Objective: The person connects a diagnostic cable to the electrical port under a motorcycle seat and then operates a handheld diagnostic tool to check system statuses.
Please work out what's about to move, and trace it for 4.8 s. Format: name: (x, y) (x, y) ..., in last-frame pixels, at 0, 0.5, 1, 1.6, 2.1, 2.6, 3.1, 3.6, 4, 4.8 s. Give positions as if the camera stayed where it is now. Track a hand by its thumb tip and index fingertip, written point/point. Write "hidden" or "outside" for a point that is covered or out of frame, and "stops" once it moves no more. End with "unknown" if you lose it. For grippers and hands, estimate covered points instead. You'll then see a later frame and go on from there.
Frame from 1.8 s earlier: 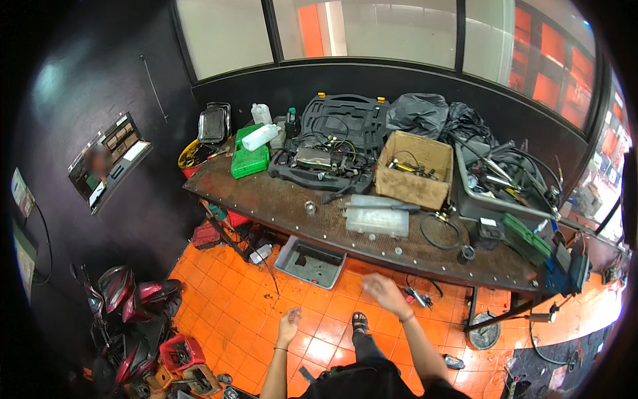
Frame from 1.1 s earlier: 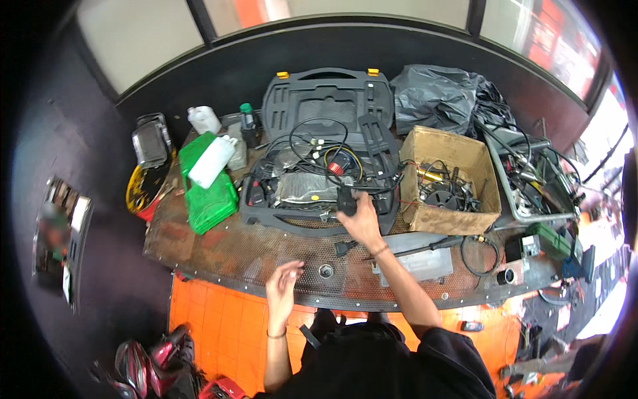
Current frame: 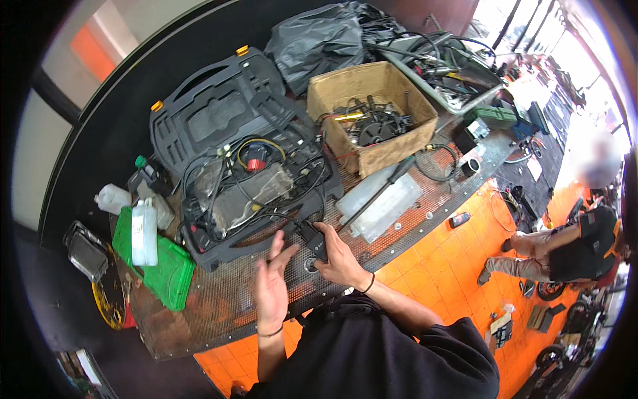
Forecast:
small black adapter module: (317, 243) (304, 247) (302, 253) (321, 242) (321, 247) (330, 250) (320, 261) (311, 272) (326, 307) hidden
black main cable with wide plug: (302, 227) (293, 232) hidden hidden hidden (312, 236) (303, 249) (297, 257) (234, 260) (258, 295)
left hand: (259, 261)/(289, 242) (264, 241)/(280, 231) (291, 231)/(297, 229) (289, 238)/(307, 233) (292, 231)/(317, 223) (300, 242)/(312, 230) (297, 240)/(305, 239) (280, 238)/(297, 243) (209, 247)/(226, 252) (243, 281)/(237, 266)
right hand: (319, 261)/(318, 224) (312, 267)/(308, 230) (305, 271)/(306, 233) (322, 262)/(326, 223) (319, 263)/(328, 224) (331, 266)/(329, 223) (323, 278)/(318, 237) (318, 286)/(308, 247) (332, 314)/(311, 277) (276, 141)/(278, 134)

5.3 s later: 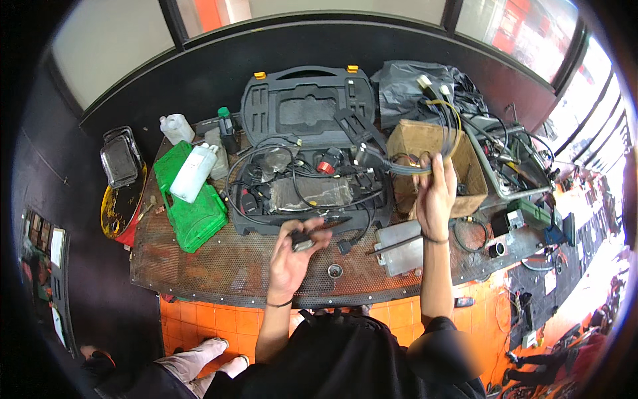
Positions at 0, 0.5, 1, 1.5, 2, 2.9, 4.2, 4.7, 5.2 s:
black main cable with wide plug: (302, 241) (355, 222) (359, 230) (358, 235) (364, 237) (370, 239) (364, 242) (361, 245) (370, 251)
multi-plug adapter cable: (439, 155) (387, 259) (377, 259) (383, 271) (387, 274) (391, 275) (383, 268) (377, 270) (383, 274)
left hand: (285, 239)/(304, 224) (350, 226)/(353, 207) (358, 231)/(359, 216) (360, 229)/(363, 219) (369, 232)/(367, 217) (378, 241)/(375, 220) (347, 238)/(351, 239) (338, 239)/(356, 232) (350, 249)/(375, 236)
right hand: (440, 157)/(432, 155) (403, 253)/(392, 256) (358, 274)/(367, 255) (367, 272)/(382, 257) (371, 275)/(387, 259) (397, 263)/(389, 281) (382, 263)/(377, 277) (382, 266)/(380, 278) (390, 267)/(386, 277)

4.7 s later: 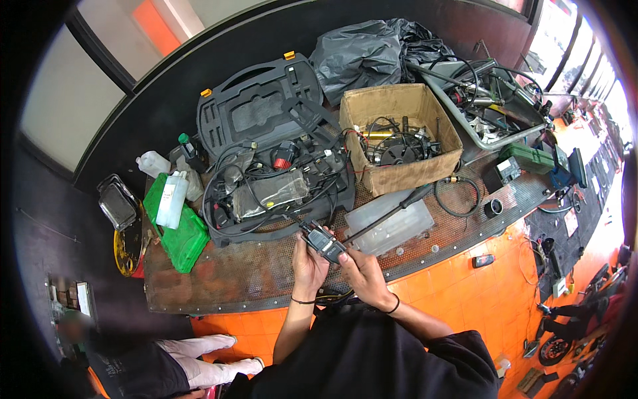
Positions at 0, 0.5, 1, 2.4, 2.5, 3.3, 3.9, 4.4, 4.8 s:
plastic-wrapped handheld diagnostic tool: (270, 194) (270, 194) (270, 194) (269, 165) (263, 168) (390, 337) (527, 322) (564, 329) (586, 315)
black main cable with wide plug: (317, 237) (323, 243) (327, 254) (370, 263) (382, 270) (510, 375) (517, 379) (569, 298) (585, 290)
multi-plug adapter cable: (343, 259) (348, 263) (354, 269) (375, 334) (376, 341) (459, 378) (484, 396) (548, 341) (578, 319)
left hand: (292, 237)/(314, 224) (297, 246)/(331, 225) (308, 261)/(338, 241) (274, 187)/(271, 150) (269, 189)/(268, 153) (400, 336)/(404, 333) (540, 302)/(542, 310) (564, 314)/(564, 317) (581, 313)/(577, 317)
right hand: (340, 256)/(345, 268) (347, 257)/(350, 266) (353, 266)/(357, 276) (407, 318)/(384, 317) (410, 324)/(386, 322) (492, 390)/(487, 379) (499, 384)/(504, 383) (558, 333)/(554, 332) (584, 323)/(583, 321)

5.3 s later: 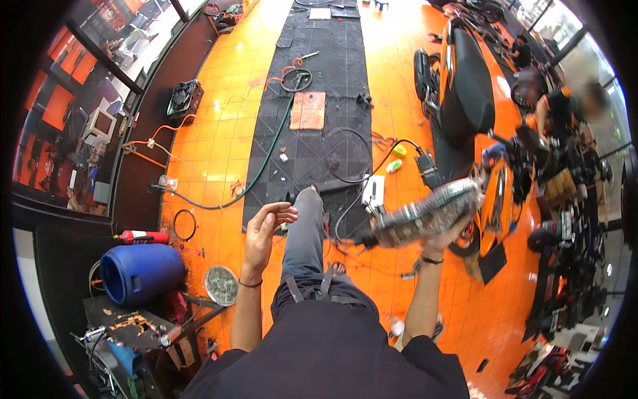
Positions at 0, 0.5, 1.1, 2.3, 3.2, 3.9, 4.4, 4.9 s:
plastic-wrapped handheld diagnostic tool: (427, 213) (368, 65) (409, 4) outside outside outside outside outside
black main cable with wide plug: (425, 165) (356, 50) outside outside hidden outside outside outside
multi-plug adapter cable: (437, 185) (368, 25) outside outside hidden outside outside outside
left hand: (276, 213)/(291, 207) (355, 52)/(359, 43) outside outside outside outside outside outside
right hand: (462, 214)/(448, 191) (382, 54)/(371, 63) outside outside outside outside outside outside

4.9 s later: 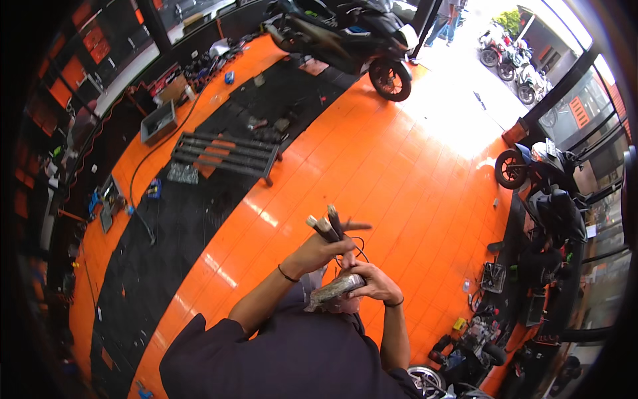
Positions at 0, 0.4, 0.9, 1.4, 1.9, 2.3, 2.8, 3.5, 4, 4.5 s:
plastic-wrapped handheld diagnostic tool: (336, 292) (410, 160) (453, 82) (453, 40) (425, 20) (408, 10) outside (324, 9) (304, 33) (308, 24)
black main cable with wide plug: (358, 248) (417, 133) (439, 78) (449, 47) (428, 26) (402, 11) (380, 3) (340, 0) hidden hidden
multi-plug adapter cable: (330, 229) (410, 114) (430, 74) (443, 41) (414, 20) (393, 7) (373, 3) (343, 4) (335, 3) (319, 14)
left hand: (354, 247)/(365, 234) (427, 116)/(427, 112) (439, 77)/(436, 77) (450, 43)/(448, 44) (419, 21)/(416, 21) (395, 6)/(393, 7) (374, 1)/(374, 3) (342, 2)/(344, 4) (332, 1)/(331, 3) (321, 12)/(319, 18)
right hand: (344, 299)/(341, 280) (421, 157)/(415, 149) (461, 76)/(457, 77) (457, 42)/(455, 43) (432, 21)/(429, 23) (412, 12)/(409, 14) outside (327, 3)/(325, 7) (307, 26)/(303, 28) (323, 12)/(323, 14)

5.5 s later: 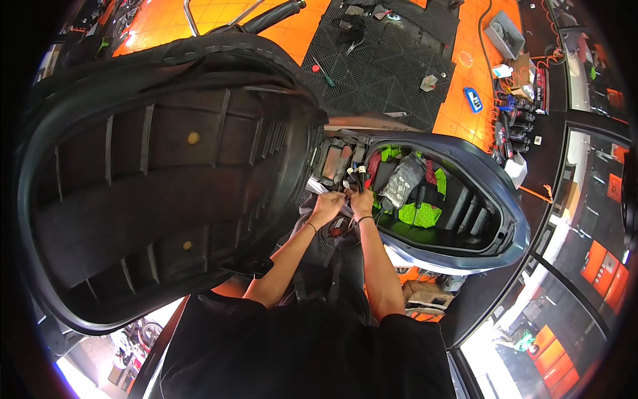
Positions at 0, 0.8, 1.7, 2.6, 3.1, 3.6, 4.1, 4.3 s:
multi-plug adapter cable: (354, 184) (351, 175) (347, 170) (346, 177) (344, 180) (391, 192) (353, 200) (351, 201)
left hand: (341, 196)/(343, 195) (343, 178)/(341, 183) (343, 172)/(343, 175) (341, 178)/(337, 185) (341, 178)/(342, 179) (343, 189)/(339, 191) (333, 188)/(334, 182) (331, 186)/(330, 182)
right hand: (345, 191)/(351, 189) (344, 182)/(352, 179) (338, 178)/(351, 180) (342, 182)/(348, 183) (342, 183)/(350, 184) (383, 194)/(395, 191) (343, 187)/(341, 182) (343, 186)/(341, 180)

